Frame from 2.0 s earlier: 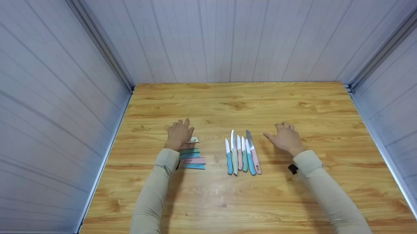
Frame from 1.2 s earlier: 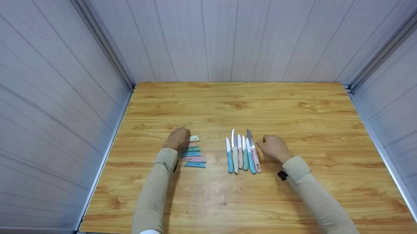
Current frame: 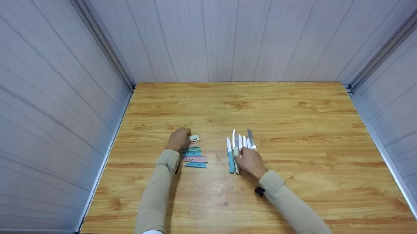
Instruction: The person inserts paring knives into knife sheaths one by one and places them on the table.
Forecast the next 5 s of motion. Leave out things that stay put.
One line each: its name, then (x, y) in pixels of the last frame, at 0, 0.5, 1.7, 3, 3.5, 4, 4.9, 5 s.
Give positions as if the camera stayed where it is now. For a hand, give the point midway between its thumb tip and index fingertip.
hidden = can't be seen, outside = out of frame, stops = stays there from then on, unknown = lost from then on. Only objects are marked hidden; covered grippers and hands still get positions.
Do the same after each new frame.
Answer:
cream-handled knife: (236, 150) (236, 150) (232, 149) (252, 134) stops
cream knife sheath: (193, 138) (192, 137) (193, 132) (205, 128) (213, 129) (220, 131) stops
left hand: (188, 137) (187, 135) (190, 133) (202, 131) (210, 131) (217, 134) stops
right hand: (236, 155) (234, 156) (232, 156) (255, 137) (256, 136) stops

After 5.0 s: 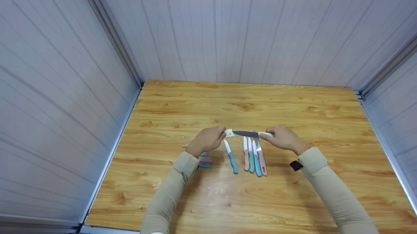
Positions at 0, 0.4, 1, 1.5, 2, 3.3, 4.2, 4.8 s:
cream-handled knife: (259, 135) (259, 136) (259, 139) (260, 140) (260, 141) (257, 143) stops
cream knife sheath: (227, 133) (230, 135) (234, 139) (238, 141) (238, 141) (241, 143) stops
left hand: (222, 133) (225, 135) (229, 138) (232, 139) (232, 141) (236, 143) stops
right hand: (264, 137) (265, 138) (266, 140) (266, 142) (264, 143) (260, 145) stops

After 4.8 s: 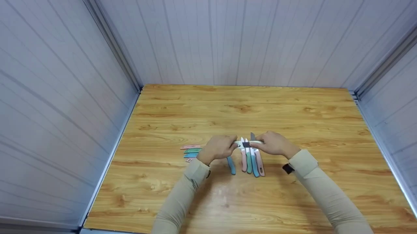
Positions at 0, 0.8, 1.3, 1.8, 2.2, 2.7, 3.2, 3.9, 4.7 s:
cream-handled knife: (251, 143) (251, 143) (251, 143) (250, 143) (250, 143) (250, 143) (250, 144) (251, 139) (258, 130)
cream knife sheath: (238, 144) (239, 143) (239, 144) (241, 144) (241, 145) (242, 145) (243, 145) (237, 139) (244, 126)
left hand: (233, 144) (234, 143) (235, 145) (236, 145) (236, 145) (237, 145) (238, 146) (226, 138) (203, 138)
right hand: (254, 146) (253, 145) (252, 146) (252, 146) (252, 146) (251, 146) (251, 147) (251, 141) (262, 133)

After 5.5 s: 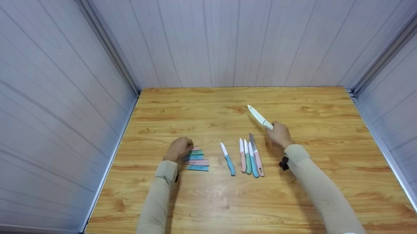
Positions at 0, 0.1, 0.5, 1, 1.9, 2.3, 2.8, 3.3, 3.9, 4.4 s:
cream-handled knife: (265, 123) (266, 122) (263, 122) (262, 118) (258, 117) stops
small pink knife sheath: (194, 148) (194, 148) (194, 148) (193, 145) (189, 142) (190, 140) (196, 135) (197, 137) (195, 138) (196, 140)
left hand: (191, 146) (190, 147) (189, 147) (189, 147) (188, 144) (189, 143) (194, 138) stops
right hand: (266, 127) (265, 126) (263, 125) (261, 122) (258, 121) (257, 120) (254, 126) (242, 149) (239, 157) (239, 158)

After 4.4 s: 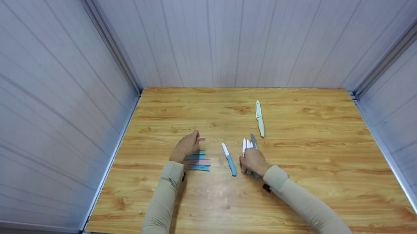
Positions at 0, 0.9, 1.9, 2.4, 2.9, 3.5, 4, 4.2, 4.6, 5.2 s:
small pink paring knife with white blade: (244, 153) (238, 154) (241, 139) (241, 141) (243, 142) stops
small pink knife sheath: (200, 140) (201, 139) (211, 137) (217, 138) (220, 140) (224, 142) (227, 144) stops
left hand: (198, 138) (198, 138) (209, 139) (214, 140) (217, 141) (222, 142) (225, 143) stops
right hand: (241, 159) (237, 161) (241, 142) stops

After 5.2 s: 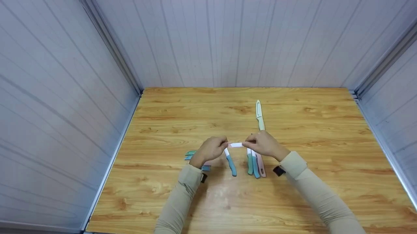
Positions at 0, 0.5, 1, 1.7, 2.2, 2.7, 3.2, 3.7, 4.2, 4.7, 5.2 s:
small pink paring knife with white blade: (243, 144) (242, 145) (242, 145) (241, 146) (240, 146) (240, 146) (239, 146) (239, 146) (242, 143) (250, 138) (261, 132)
small pink knife sheath: (229, 145) (229, 146) (230, 146) (230, 146) (232, 146) (233, 146) (234, 146) (235, 146) (233, 143) (237, 136) (249, 128)
left hand: (226, 144) (227, 145) (227, 145) (227, 145) (230, 146) (230, 146) (231, 146) (232, 146) (226, 143) (208, 141) (201, 146)
right hand: (241, 144) (240, 145) (240, 145) (239, 145) (237, 146) (237, 145) (237, 145) (236, 146) (239, 143) (250, 139) (260, 132)

